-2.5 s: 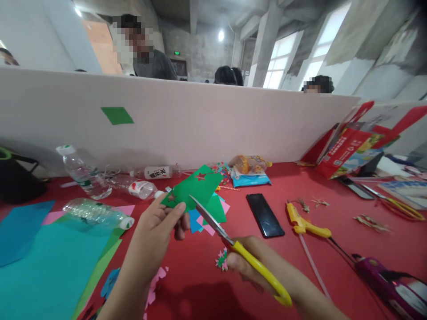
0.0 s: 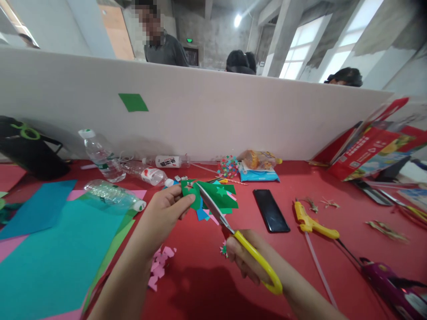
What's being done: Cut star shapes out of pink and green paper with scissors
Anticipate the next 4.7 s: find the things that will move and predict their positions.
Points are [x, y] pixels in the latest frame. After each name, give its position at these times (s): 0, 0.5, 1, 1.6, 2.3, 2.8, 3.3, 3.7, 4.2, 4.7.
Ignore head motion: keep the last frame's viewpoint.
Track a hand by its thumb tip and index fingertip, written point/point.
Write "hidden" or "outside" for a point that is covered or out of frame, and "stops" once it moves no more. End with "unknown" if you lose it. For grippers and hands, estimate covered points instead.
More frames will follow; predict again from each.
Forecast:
yellow-handled scissors: [238, 236] [217, 230] [237, 223] [240, 226] [237, 231] [237, 233] stops
green paper piece: [206, 195] [188, 199] [202, 190] [193, 184] stops
left hand: [197, 195]/[189, 206] [184, 199]/[178, 207] [208, 197]/[205, 208] [198, 191]/[196, 200] [195, 192]/[191, 202] stops
right hand: [220, 235]/[231, 259] [201, 231]/[214, 256] [223, 227]/[235, 241] [230, 238]/[242, 245] [224, 239]/[238, 250] [226, 235]/[239, 252] [225, 236]/[238, 254] [226, 237]/[237, 254] [224, 240]/[237, 255] [223, 239]/[238, 252]

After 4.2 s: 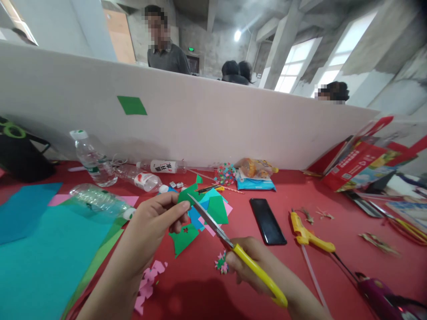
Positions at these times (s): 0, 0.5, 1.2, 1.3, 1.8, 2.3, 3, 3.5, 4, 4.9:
left hand: [191, 203]/[185, 214] [191, 202]/[186, 213] [192, 203]/[186, 214] [187, 200]/[184, 207] [189, 200]/[184, 204] [189, 202]/[187, 206] [189, 202]/[186, 207] [193, 201]/[188, 214] stops
right hand: [221, 256]/[234, 272] [221, 254]/[235, 269] [220, 252]/[232, 267] [221, 255]/[235, 269] [225, 257]/[234, 277] [235, 258]/[238, 273] [233, 259]/[238, 272] [231, 256]/[230, 275] [222, 256]/[227, 279] [225, 257]/[233, 274]

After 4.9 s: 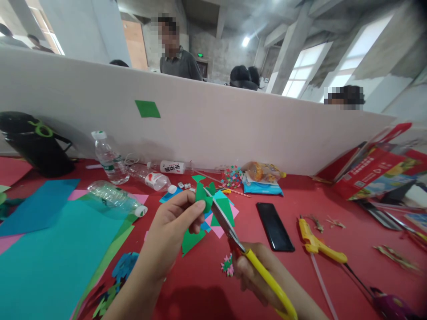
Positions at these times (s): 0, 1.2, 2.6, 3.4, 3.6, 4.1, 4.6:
green paper piece: [204, 195] [194, 191] [195, 195] [195, 195] [195, 196] [195, 199] [194, 201]
left hand: [206, 200]/[199, 213] [196, 194]/[195, 201] [196, 199]/[195, 208] [196, 199]/[194, 209] [196, 200]/[194, 210] [196, 204]/[192, 216] [196, 205]/[193, 216]
right hand: [236, 256]/[242, 275] [230, 256]/[241, 277] [242, 262]/[246, 279] [241, 259]/[241, 275] [240, 263]/[245, 281] [240, 264]/[247, 278] [241, 265]/[250, 278]

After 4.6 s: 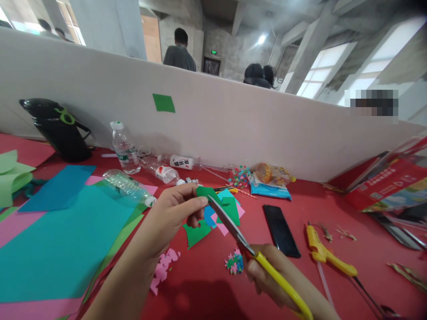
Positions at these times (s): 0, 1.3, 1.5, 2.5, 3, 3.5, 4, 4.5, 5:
yellow-handled scissors: [258, 257] [257, 255] [257, 255] [258, 254] [253, 254] [249, 254] [252, 253] [253, 255] [255, 257]
green paper piece: [207, 195] [213, 189] [213, 189] [212, 191] [214, 187] [216, 189] [216, 188] [212, 187] [209, 186]
left hand: [208, 199]/[205, 209] [211, 192]/[210, 196] [210, 192]/[210, 198] [209, 194]/[207, 200] [214, 191]/[211, 201] [216, 192]/[213, 202] [216, 193]/[213, 201] [215, 191]/[216, 202] [207, 189]/[206, 196]
right hand: [251, 262]/[257, 277] [254, 261]/[246, 283] [252, 257]/[246, 277] [253, 260]/[251, 276] unknown

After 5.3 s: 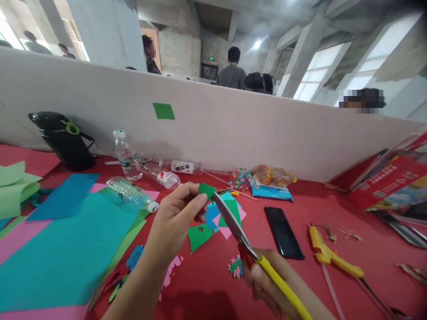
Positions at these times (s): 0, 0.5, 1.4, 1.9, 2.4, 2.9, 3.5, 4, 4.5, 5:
green paper piece: [207, 191] [207, 190] [207, 192] [206, 194] [208, 198] [209, 200] [209, 199] [213, 196] stops
left hand: [204, 194]/[204, 201] [211, 193]/[211, 203] [203, 196]/[204, 202] [203, 197]/[203, 202] [206, 201]/[205, 206] [207, 202]/[206, 209] [207, 202]/[204, 210] [210, 199]/[209, 207] [214, 198]/[208, 213] [215, 200]/[210, 211]
right hand: [253, 262]/[255, 283] [246, 264]/[248, 286] [252, 269]/[254, 287] [252, 271]/[254, 288] [251, 271]/[257, 286] [250, 270]/[249, 289] [253, 269]/[254, 283] [250, 265]/[245, 277] unknown

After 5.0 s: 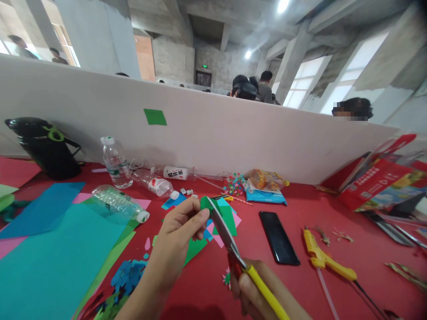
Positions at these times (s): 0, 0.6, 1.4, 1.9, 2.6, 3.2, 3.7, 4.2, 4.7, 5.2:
yellow-handled scissors: [248, 268] [249, 269] [245, 272] [248, 271] [253, 270] [254, 270] [254, 274] [253, 272] [254, 269] [257, 271]
green paper piece: [208, 205] [206, 204] [197, 195] [201, 198] [202, 198] [200, 200] [200, 202] [201, 202] [201, 200] [202, 205]
left hand: [208, 209]/[202, 221] [206, 208]/[201, 219] [196, 202]/[195, 206] [199, 204]/[200, 208] [200, 204]/[201, 210] [198, 207]/[198, 215] [199, 209]/[196, 220] [201, 208]/[198, 218] stops
right hand: [239, 272]/[234, 287] [242, 275]/[246, 298] [236, 280]/[232, 288] unknown

